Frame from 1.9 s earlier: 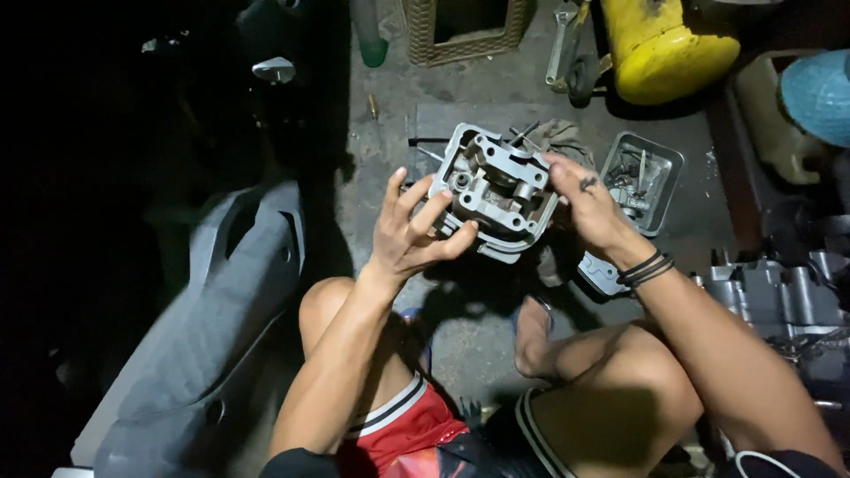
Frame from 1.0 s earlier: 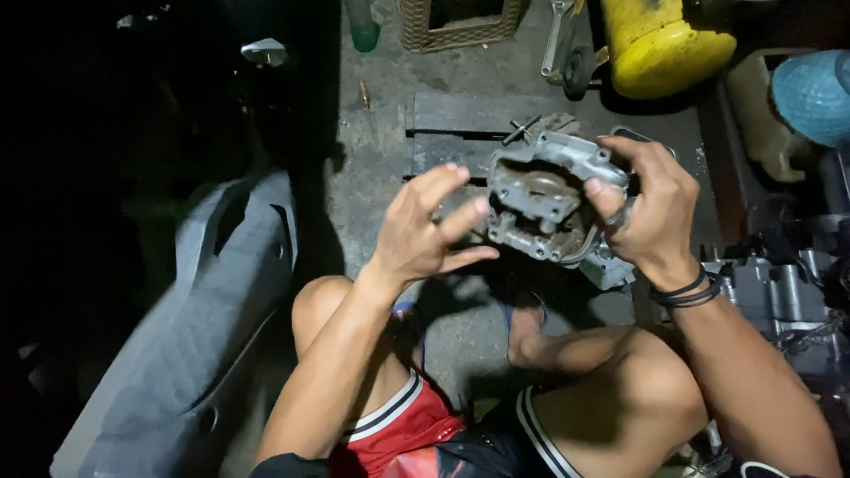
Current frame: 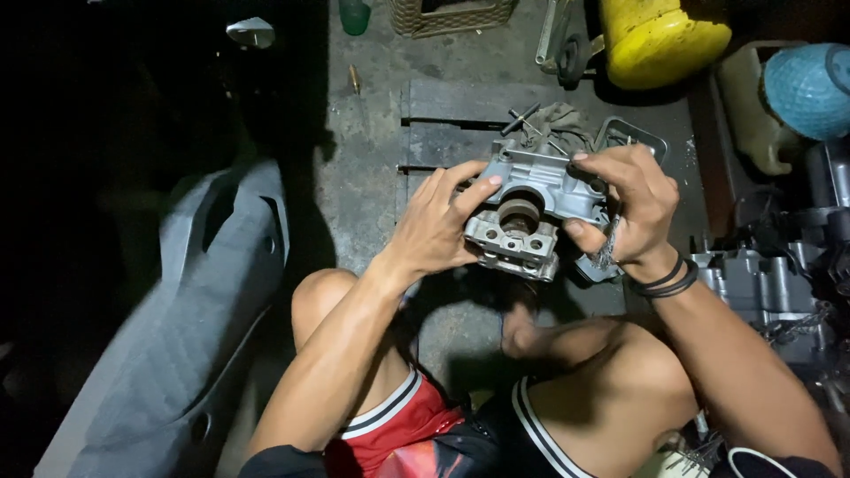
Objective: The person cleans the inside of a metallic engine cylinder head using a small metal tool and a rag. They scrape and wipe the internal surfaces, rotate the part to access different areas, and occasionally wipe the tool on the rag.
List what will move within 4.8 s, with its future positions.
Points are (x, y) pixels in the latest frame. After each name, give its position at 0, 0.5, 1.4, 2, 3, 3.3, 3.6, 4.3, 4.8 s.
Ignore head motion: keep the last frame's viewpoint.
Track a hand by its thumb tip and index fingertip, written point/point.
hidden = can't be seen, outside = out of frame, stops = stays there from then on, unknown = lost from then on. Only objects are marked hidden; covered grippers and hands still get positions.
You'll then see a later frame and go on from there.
metal engine cylinder head: (531, 210) (529, 205) (522, 198) (518, 196) (471, 178) (469, 184) (472, 193) (496, 185) (515, 178)
small metal wire brush tool: (608, 242) (600, 236) (597, 236) (588, 206) (577, 154) (570, 155) (564, 155) (549, 144) (561, 147)
left hand: (497, 243)/(499, 176) (490, 230)/(495, 178) (470, 211)/(496, 184) (478, 235)/(495, 173) (477, 228)/(437, 147) (481, 221)/(427, 152) (483, 229)/(432, 159) (512, 216)/(477, 141) (510, 180)/(504, 153)
right hand: (561, 231)/(577, 158) (558, 218)/(570, 154) (555, 218)/(570, 150) (551, 184)/(553, 138) (578, 164)/(577, 146) (580, 161)/(574, 147) (574, 164)/(568, 146) (558, 151)/(556, 138) (573, 154)/(569, 145)

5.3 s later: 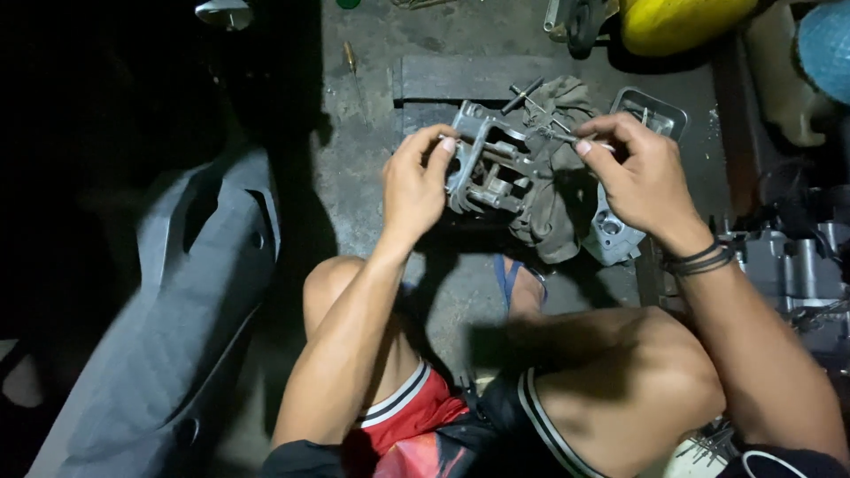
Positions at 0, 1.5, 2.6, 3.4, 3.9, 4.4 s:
metal engine cylinder head: (483, 162) (460, 158) (453, 173) (456, 175) (455, 173) (449, 167)
small metal wire brush tool: (568, 138) (572, 158) (517, 181) (508, 197) (504, 191) (508, 167)
left hand: (449, 144)/(455, 135) (472, 142)/(426, 90) (441, 228)/(459, 173) (446, 219)/(457, 179) (440, 225)/(455, 176) (445, 220)/(459, 157)
right hand: (582, 147)/(580, 130) (586, 166)/(567, 152) (537, 188)/(538, 187) (521, 197)/(540, 207) (520, 192)/(524, 195) (531, 176)/(534, 175)

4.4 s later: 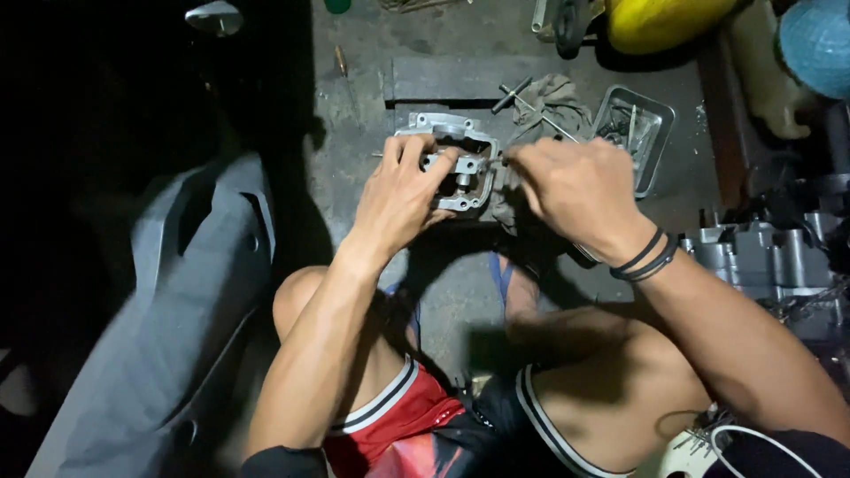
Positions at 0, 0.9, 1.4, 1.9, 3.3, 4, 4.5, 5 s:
metal engine cylinder head: (444, 163) (446, 164) (452, 161) (464, 169) (453, 167) stops
small metal wire brush tool: (501, 162) (496, 184) (499, 189) (506, 188) (560, 159) (555, 168) (528, 158) (499, 150)
right hand: (524, 170)/(527, 169) (510, 192)/(518, 189) (512, 188)/(518, 194) (529, 187)/(530, 186) (567, 163)/(569, 147) (565, 174)/(560, 157) (549, 166)/(544, 155) (513, 155)/(511, 150)

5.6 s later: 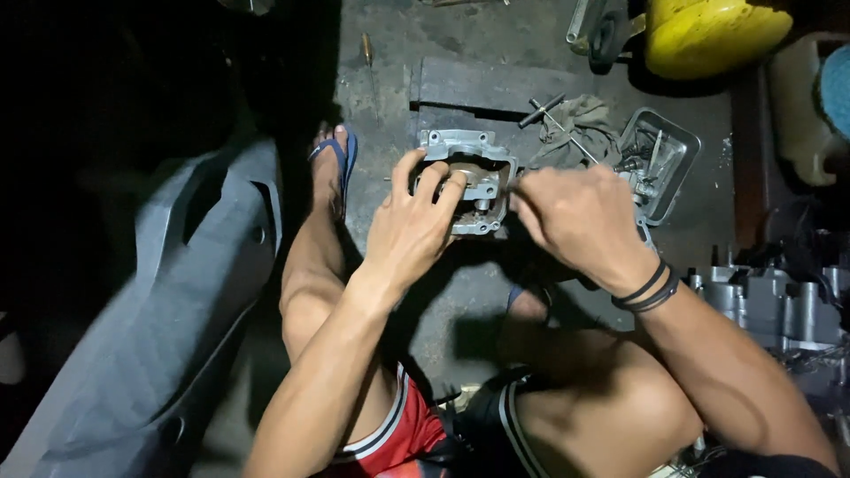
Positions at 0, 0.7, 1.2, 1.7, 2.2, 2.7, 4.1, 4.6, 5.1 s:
small metal wire brush tool: (511, 190) (506, 194) (505, 192) (508, 179) (513, 187) (510, 196) (509, 174) (506, 173) (512, 165)
left hand: (445, 221)/(455, 175) (454, 225)/(454, 156) (451, 219)/(438, 137) (448, 217)/(435, 137) (444, 221)/(449, 143) (437, 222)/(459, 147) (432, 229)/(452, 162) stops
right hand: (517, 203)/(536, 206) (520, 202)/(525, 198) (523, 197)/(524, 193) (518, 182)/(525, 178) (525, 184)/(534, 180) (531, 195)/(534, 189) (528, 176)/(531, 177) (525, 181)/(530, 179) (526, 164)/(519, 152)

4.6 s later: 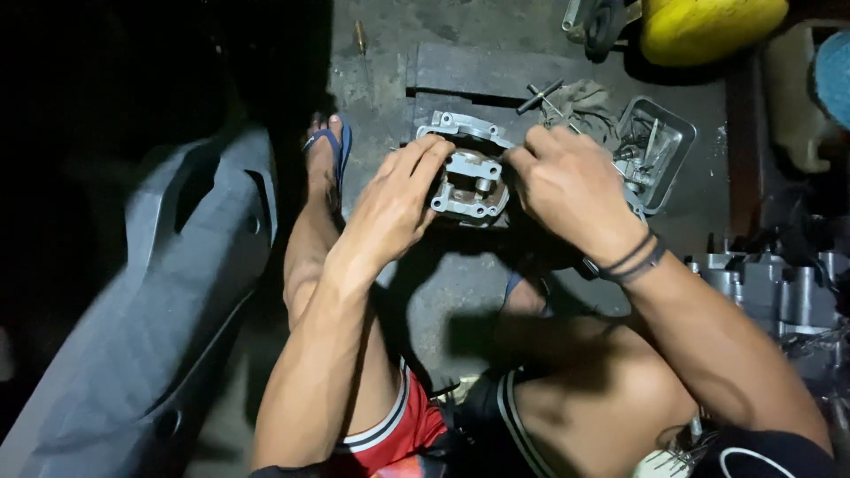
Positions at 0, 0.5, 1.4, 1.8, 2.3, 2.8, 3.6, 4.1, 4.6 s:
small metal wire brush tool: (503, 159) (509, 151) (498, 148) (493, 149) (494, 150) (495, 143) (501, 144) (502, 146) (497, 153)
right hand: (522, 168)/(528, 165) (524, 149)/(517, 138) (517, 156)/(501, 137) (525, 151)/(502, 138) (507, 152)/(499, 144) (505, 144)/(502, 136) (510, 142)/(529, 146) (514, 143)/(529, 145) (505, 159)/(523, 157)

